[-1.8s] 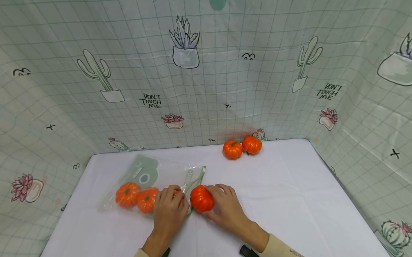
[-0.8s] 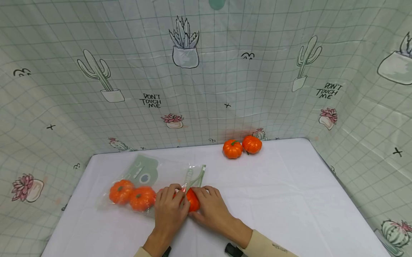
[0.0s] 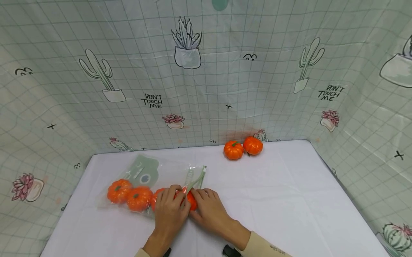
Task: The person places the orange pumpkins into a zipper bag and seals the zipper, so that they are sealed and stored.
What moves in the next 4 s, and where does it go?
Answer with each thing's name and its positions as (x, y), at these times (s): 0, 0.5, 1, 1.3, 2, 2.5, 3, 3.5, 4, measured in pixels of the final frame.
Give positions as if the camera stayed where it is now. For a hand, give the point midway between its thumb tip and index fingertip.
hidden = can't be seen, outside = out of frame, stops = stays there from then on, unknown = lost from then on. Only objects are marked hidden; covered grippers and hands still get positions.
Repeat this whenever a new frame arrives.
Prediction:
orange pumpkin: (189, 200) (187, 199) (188, 199) (186, 199) (185, 198) (183, 197) (177, 196) stops
orange pumpkin: (120, 191) (118, 191) (118, 191) (118, 190) (117, 190) (115, 191) (111, 193) stops
right hand: (193, 199) (191, 197) (193, 199) (193, 198) (191, 198) (190, 197) (188, 198) (191, 195) (205, 189)

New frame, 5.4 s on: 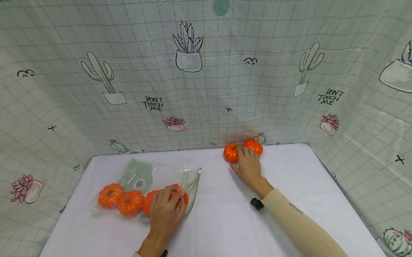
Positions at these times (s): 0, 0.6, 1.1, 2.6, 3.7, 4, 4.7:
orange pumpkin: (232, 153) (231, 155) (230, 158) (198, 208) (192, 197) (191, 197) (188, 195)
right hand: (235, 156) (233, 157) (232, 160) (202, 209) (193, 196) stops

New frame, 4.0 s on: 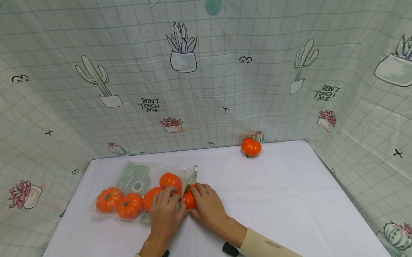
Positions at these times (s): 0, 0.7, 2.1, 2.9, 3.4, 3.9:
orange pumpkin: (190, 197) (186, 195) (180, 191) stops
right hand: (192, 196) (192, 194) (191, 192) (234, 164) (250, 153) (254, 149)

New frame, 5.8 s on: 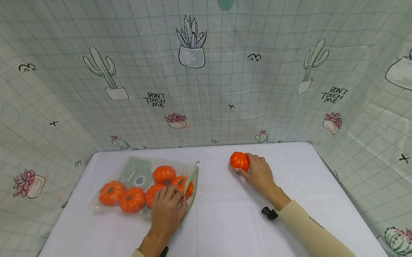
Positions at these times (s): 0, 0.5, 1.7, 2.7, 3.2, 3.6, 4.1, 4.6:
orange pumpkin: (239, 161) (217, 179) (198, 199) (194, 187) (190, 186) (190, 186) (185, 185) (183, 183)
right hand: (242, 162) (220, 180) (202, 198) (195, 186) (194, 186) (197, 187) (195, 186) (194, 184)

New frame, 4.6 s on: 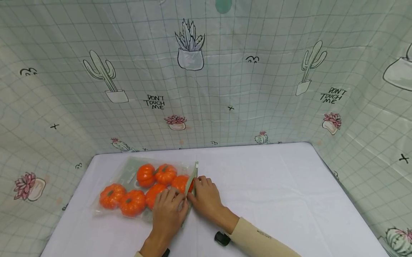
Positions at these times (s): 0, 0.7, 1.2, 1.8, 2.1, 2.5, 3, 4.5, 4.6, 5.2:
left hand: (187, 197) (187, 197) (188, 198) (189, 199) (190, 203) (193, 203) (195, 197) (194, 162) (194, 162) (198, 162)
right hand: (194, 186) (194, 184) (198, 185) (208, 185) (213, 185) (215, 183) (215, 180) (208, 171) stops

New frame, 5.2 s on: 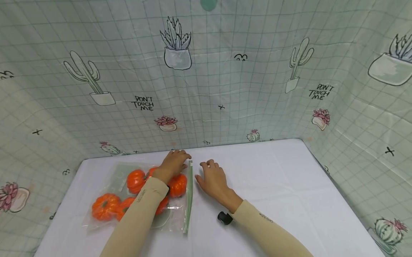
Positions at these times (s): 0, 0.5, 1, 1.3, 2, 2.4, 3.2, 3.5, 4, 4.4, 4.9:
right hand: (200, 169) (200, 169) (199, 168) (196, 167) (192, 168) (192, 168) (191, 167) (191, 168) (192, 171) (191, 174) (192, 179)

